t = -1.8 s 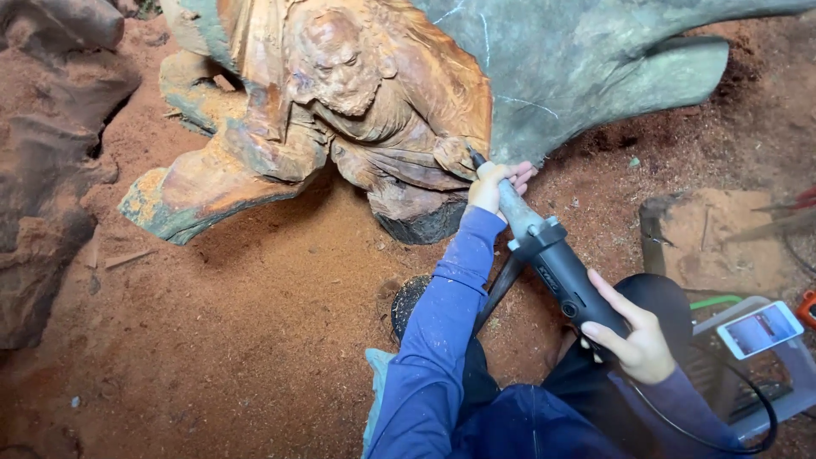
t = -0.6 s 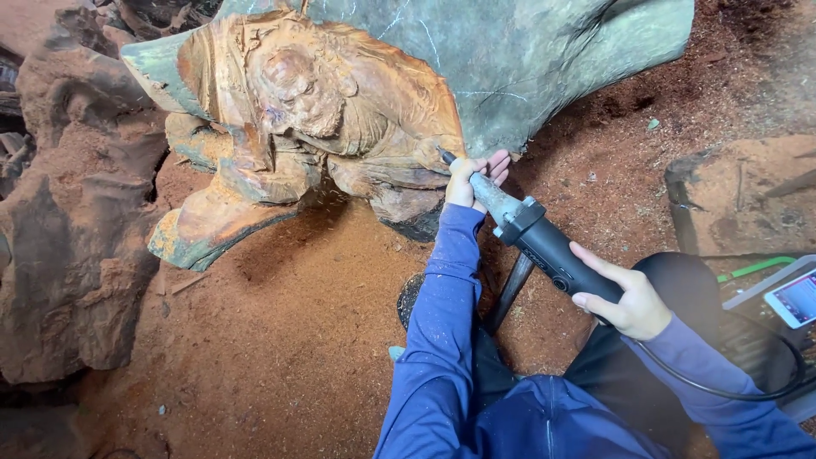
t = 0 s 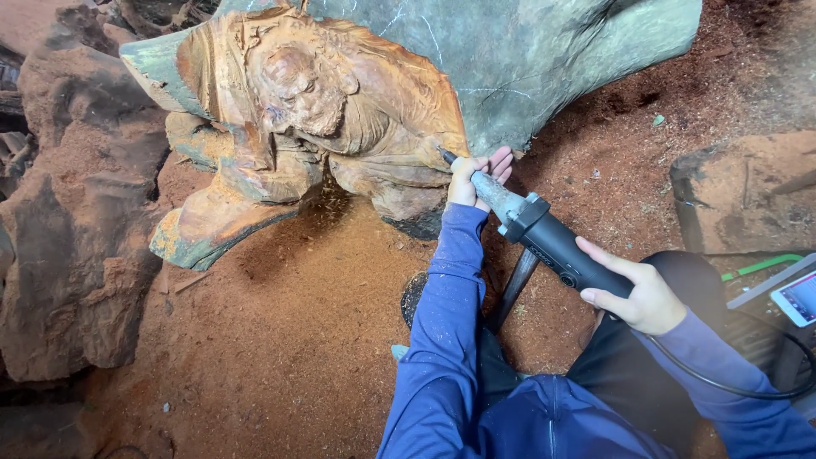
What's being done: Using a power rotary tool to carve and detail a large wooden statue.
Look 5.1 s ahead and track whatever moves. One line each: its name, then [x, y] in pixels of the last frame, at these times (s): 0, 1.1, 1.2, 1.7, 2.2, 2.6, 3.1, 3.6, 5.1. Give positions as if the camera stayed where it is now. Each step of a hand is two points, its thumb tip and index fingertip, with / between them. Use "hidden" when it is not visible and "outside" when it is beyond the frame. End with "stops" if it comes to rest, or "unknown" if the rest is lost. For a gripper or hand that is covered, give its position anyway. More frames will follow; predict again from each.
black and silver rotary carving tool: [538, 233] [537, 235] [535, 235] [537, 233] [529, 241] [511, 268] [513, 254] [509, 255] [504, 261]
left hand: [481, 163]/[480, 165] [485, 160]/[484, 160] [485, 159]/[484, 158] [482, 161]/[482, 159] [468, 174]/[470, 172] [496, 191]/[489, 183] [496, 170]/[489, 175] [488, 176]/[485, 178] [479, 189]/[476, 187]
right hand: [590, 301]/[580, 244] [584, 307]/[579, 248] [580, 308]/[576, 250] [587, 302]/[578, 246] [580, 311]/[569, 248] [521, 331]/[525, 309] [528, 300]/[533, 302] [524, 304]/[531, 303] [519, 311]/[529, 305]

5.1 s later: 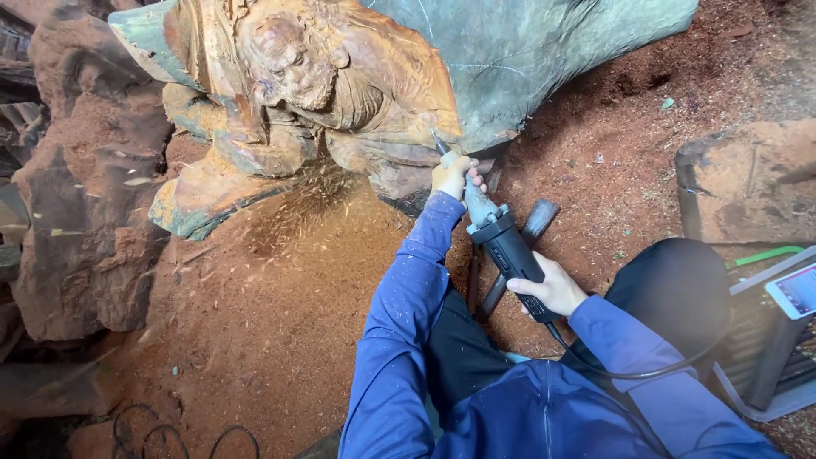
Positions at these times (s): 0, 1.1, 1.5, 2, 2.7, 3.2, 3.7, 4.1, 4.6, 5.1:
black and silver rotary carving tool: [497, 235] [496, 234] [498, 236] [505, 232] [511, 232] [508, 219] [499, 232] [517, 242] stops
left hand: [475, 162]/[474, 161] [472, 162]/[469, 161] [475, 164]/[474, 163] [484, 183]/[483, 186] [487, 160]/[483, 153] [468, 193]/[476, 169] [474, 156]/[464, 156] [492, 167]/[480, 169] stops
right hand: [507, 284]/[518, 278] [509, 280]/[518, 272] [511, 276]/[519, 276] [523, 281]/[529, 273] [521, 270]/[531, 262] [515, 262]/[532, 251] [506, 270]/[518, 263] [518, 281]/[530, 274] [521, 276]/[535, 273] [519, 284]/[530, 281]

